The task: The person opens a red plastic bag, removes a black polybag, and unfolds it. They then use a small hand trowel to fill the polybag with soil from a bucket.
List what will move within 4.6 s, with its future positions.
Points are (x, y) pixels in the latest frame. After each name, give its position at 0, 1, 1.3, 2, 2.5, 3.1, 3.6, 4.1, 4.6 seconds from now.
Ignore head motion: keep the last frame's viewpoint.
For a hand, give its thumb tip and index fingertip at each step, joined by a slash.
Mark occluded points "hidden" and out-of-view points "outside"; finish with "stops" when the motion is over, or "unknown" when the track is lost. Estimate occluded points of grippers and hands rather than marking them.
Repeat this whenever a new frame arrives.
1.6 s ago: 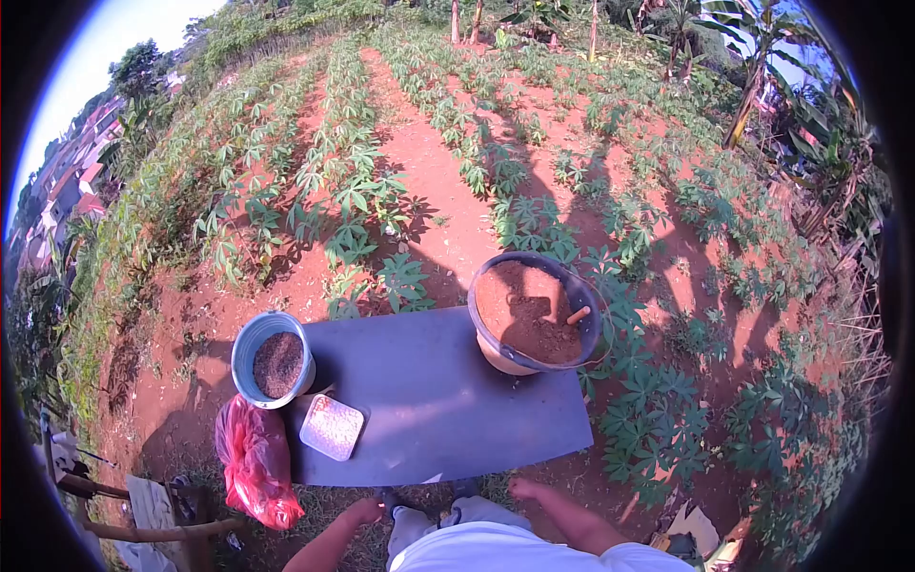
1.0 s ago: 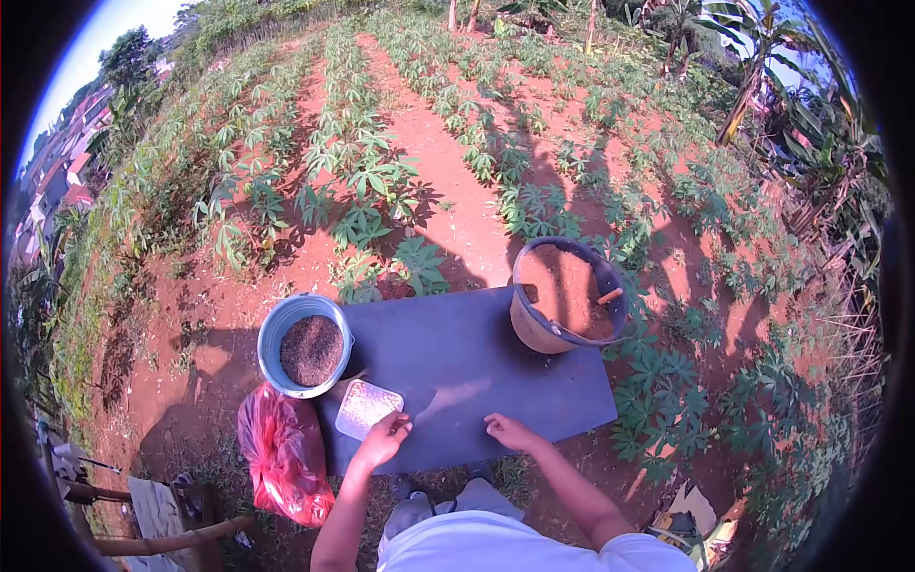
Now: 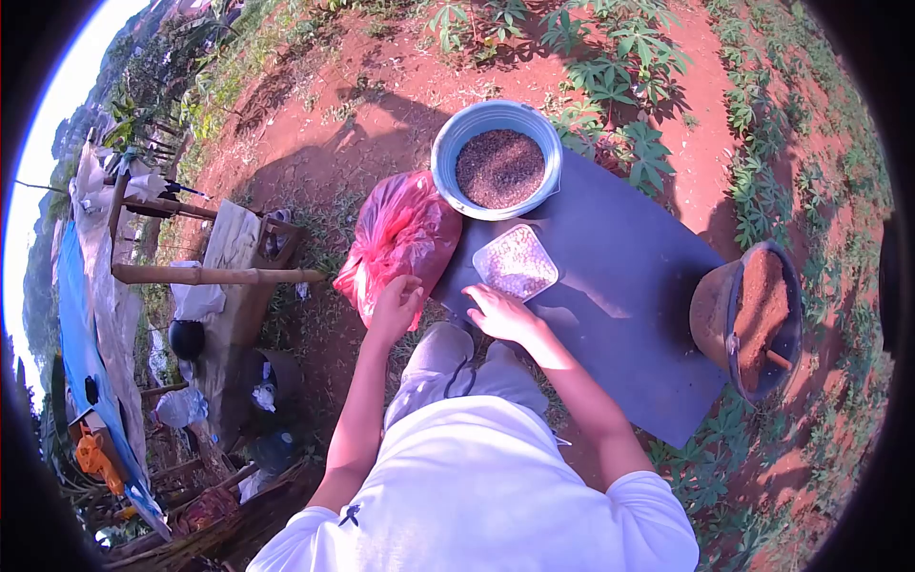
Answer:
red plastic bag: (402, 243) (417, 252) (420, 250) (445, 260) (467, 281) (527, 293) (534, 294) (503, 301) (517, 305)
square plastic container of granules: (515, 263) (515, 263) (515, 263) (515, 263) (542, 266) (579, 263) (599, 262) stops
left hand: (420, 289)/(418, 281) (393, 276)/(405, 262) (376, 266)/(378, 238) (403, 264)/(392, 217) (439, 292)/(434, 260) (502, 301)/(499, 263) (504, 301)/(508, 266) (473, 323)/(484, 286) (492, 279)/(500, 265)
right hand: (470, 311)/(468, 290) (391, 294)/(414, 262) (411, 286)/(418, 268) (469, 289)/(470, 268) (503, 302)/(502, 279) (580, 304)/(576, 286) (569, 331)/(571, 309) (499, 337)/(508, 324) (573, 350)/(568, 337)

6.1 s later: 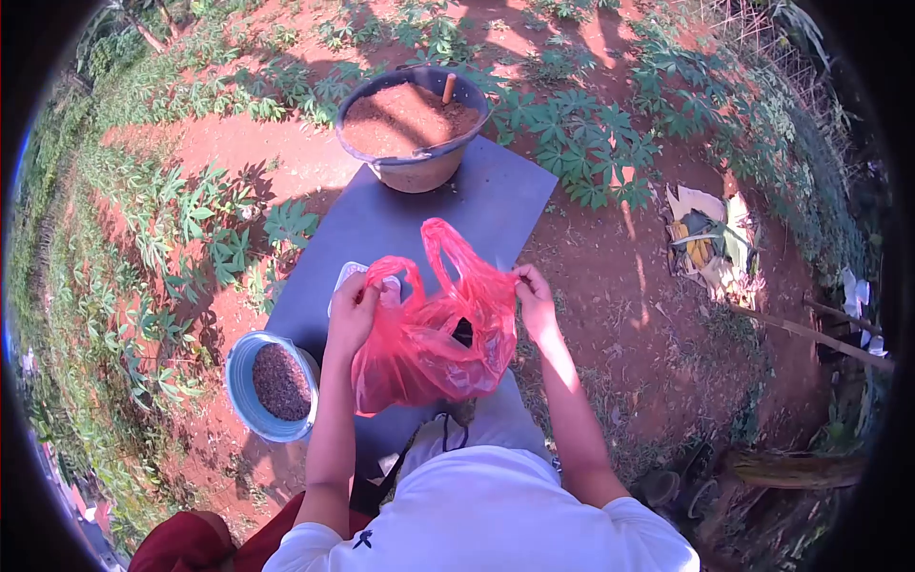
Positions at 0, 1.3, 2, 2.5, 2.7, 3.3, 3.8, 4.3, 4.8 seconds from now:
red plastic bag: (433, 332) (400, 364) (417, 335) (424, 319) (427, 314) (435, 309) (425, 266) (413, 261) (417, 243)
left hand: (376, 285)/(379, 285) (325, 347)/(314, 328) (422, 316)/(419, 293) (424, 355)/(407, 337) (424, 340)/(412, 323) (424, 351)/(423, 344) (341, 309)/(345, 316) (361, 300)/(314, 278) (410, 295)/(355, 264)
right hand: (513, 281)/(508, 277) (466, 321)/(479, 274) (506, 261)/(502, 249) (502, 212)/(501, 202) (484, 214)/(484, 204) (490, 203)/(489, 191) (537, 143)/(537, 115) (459, 273)/(445, 236) (427, 192)/(402, 139)

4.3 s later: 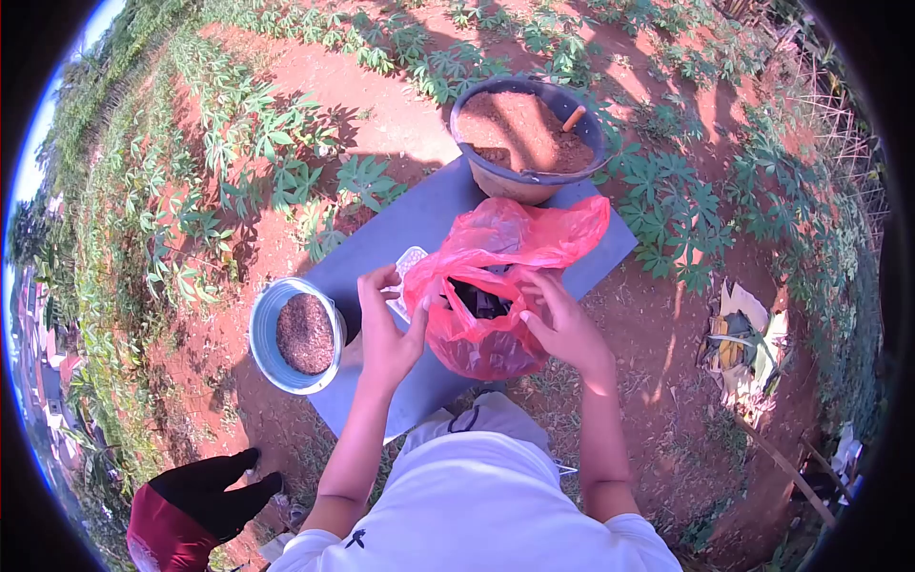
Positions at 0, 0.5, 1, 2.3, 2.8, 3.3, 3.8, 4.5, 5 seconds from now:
red plastic bag: (493, 286) (506, 273) (525, 269) (492, 298) (489, 294) (489, 296) (478, 293) (486, 296) (493, 299)
left hand: (428, 304)/(390, 264) (475, 314)/(434, 265) (506, 364)/(525, 334) (442, 303)/(433, 299) (411, 315)/(408, 308) (453, 294)/(448, 280) (388, 259)/(391, 265) (463, 327)/(437, 301) (482, 340)/(476, 305)
right hand: (530, 313)/(530, 272) (537, 231)/(533, 170) (548, 274)/(536, 237) (528, 262)/(524, 249) (561, 228)/(562, 191) (505, 256)/(490, 234) (506, 285)/(483, 239) (535, 286)/(526, 229) (512, 252)/(497, 218)

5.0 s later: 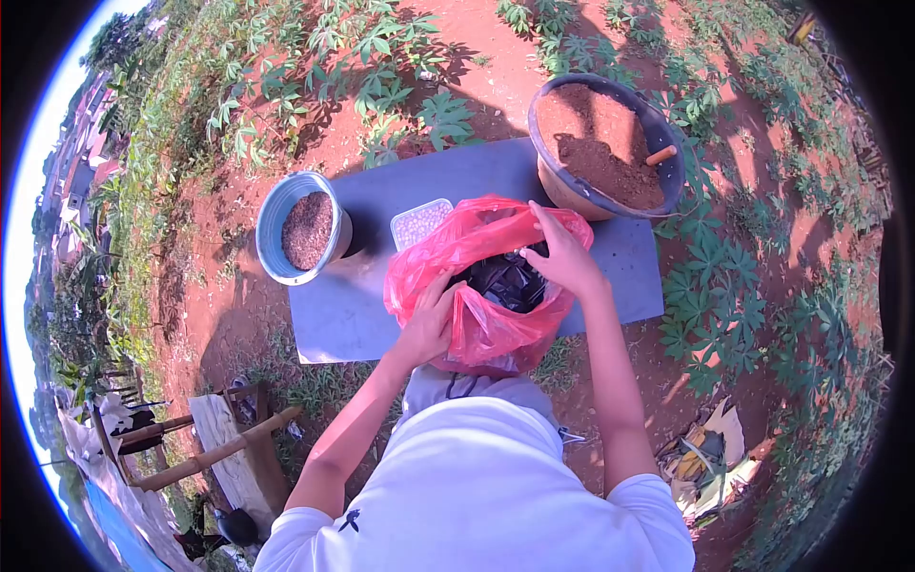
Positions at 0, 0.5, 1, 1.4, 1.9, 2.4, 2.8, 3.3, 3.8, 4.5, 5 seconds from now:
red plastic bag: (483, 286) (484, 285) (486, 287) (492, 286) (499, 311) (436, 348) (366, 324) (354, 330) (358, 326) (330, 333) (330, 331)
small black polybag: hidden hidden (528, 278) (601, 264) (559, 303) (517, 320) (481, 334) (436, 350) (407, 338) (355, 315) (409, 343)
left hand: (452, 318)/(464, 282) (456, 343)/(477, 315) (422, 305)/(423, 277) (410, 297)/(381, 263) (432, 327)/(431, 308) (337, 331)/(346, 312) (278, 323)/(279, 298) (292, 352)/(271, 317) (327, 347)/(316, 314) (270, 361)/(261, 336) (381, 367)/(379, 358)
right hand: (526, 251)/(529, 210) (511, 295)/(512, 259) (528, 287)/(533, 277) (604, 278)/(605, 278) (526, 303)/(528, 298) (433, 356)/(436, 344) (350, 334)/(356, 317) (442, 354)/(453, 343) (340, 301)/(329, 271) (342, 318)/(346, 314) (403, 341)/(381, 322)

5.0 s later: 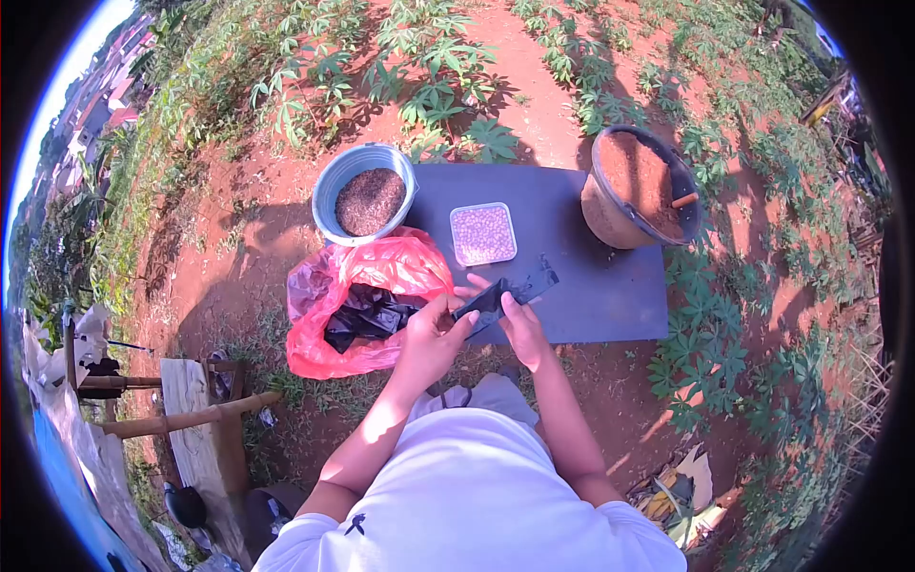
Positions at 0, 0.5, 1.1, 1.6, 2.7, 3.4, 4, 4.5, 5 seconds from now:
small black polybag: (503, 296) (615, 331) (613, 323) (547, 283) (554, 262) (640, 263) (604, 257) (603, 263) (648, 263)
left hand: (474, 315)/(470, 308) (608, 321)/(590, 331) (604, 315)/(590, 339) (542, 294)/(519, 309) (541, 286)/(541, 273) (630, 290)/(628, 270) (599, 290)/(593, 262) (590, 281)/(597, 258) (636, 278)/(639, 249)
right hand: (503, 291)/(471, 278) (629, 339)/(638, 301) (618, 318)/(616, 307) (572, 293)/(576, 261) (562, 286)/(568, 267) (650, 282)/(654, 267) (616, 272)/(614, 254) (611, 276)/(607, 247) (657, 275)/(650, 248)

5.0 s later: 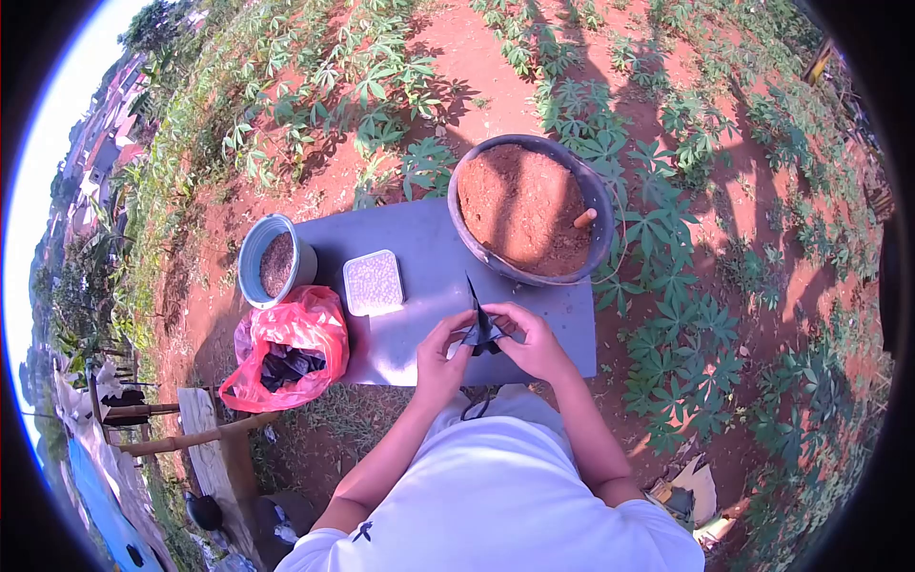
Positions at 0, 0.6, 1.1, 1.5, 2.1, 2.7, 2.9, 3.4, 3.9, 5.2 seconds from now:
small black polybag: (482, 326) (532, 329) (532, 323) (515, 316) (515, 328) (520, 339) (519, 348) (518, 327) (535, 329) (529, 300)
left hand: (466, 345)/(468, 311) (521, 340)/(522, 324) (515, 326)/(519, 325) (501, 325)/(510, 326) (493, 325)/(507, 321) (502, 323)/(506, 329) (515, 336)/(514, 344) (517, 321)/(504, 294) (535, 338)/(527, 298) (525, 312)/(496, 280)
right hand: (496, 339)/(483, 308) (546, 338)/(532, 311) (548, 330)/(538, 310) (540, 324)/(533, 311) (534, 322)/(535, 315) (534, 323)/(529, 323) (531, 327)/(525, 325) (534, 316)/(520, 303) (543, 322)/(532, 311) (541, 308)/(554, 315)

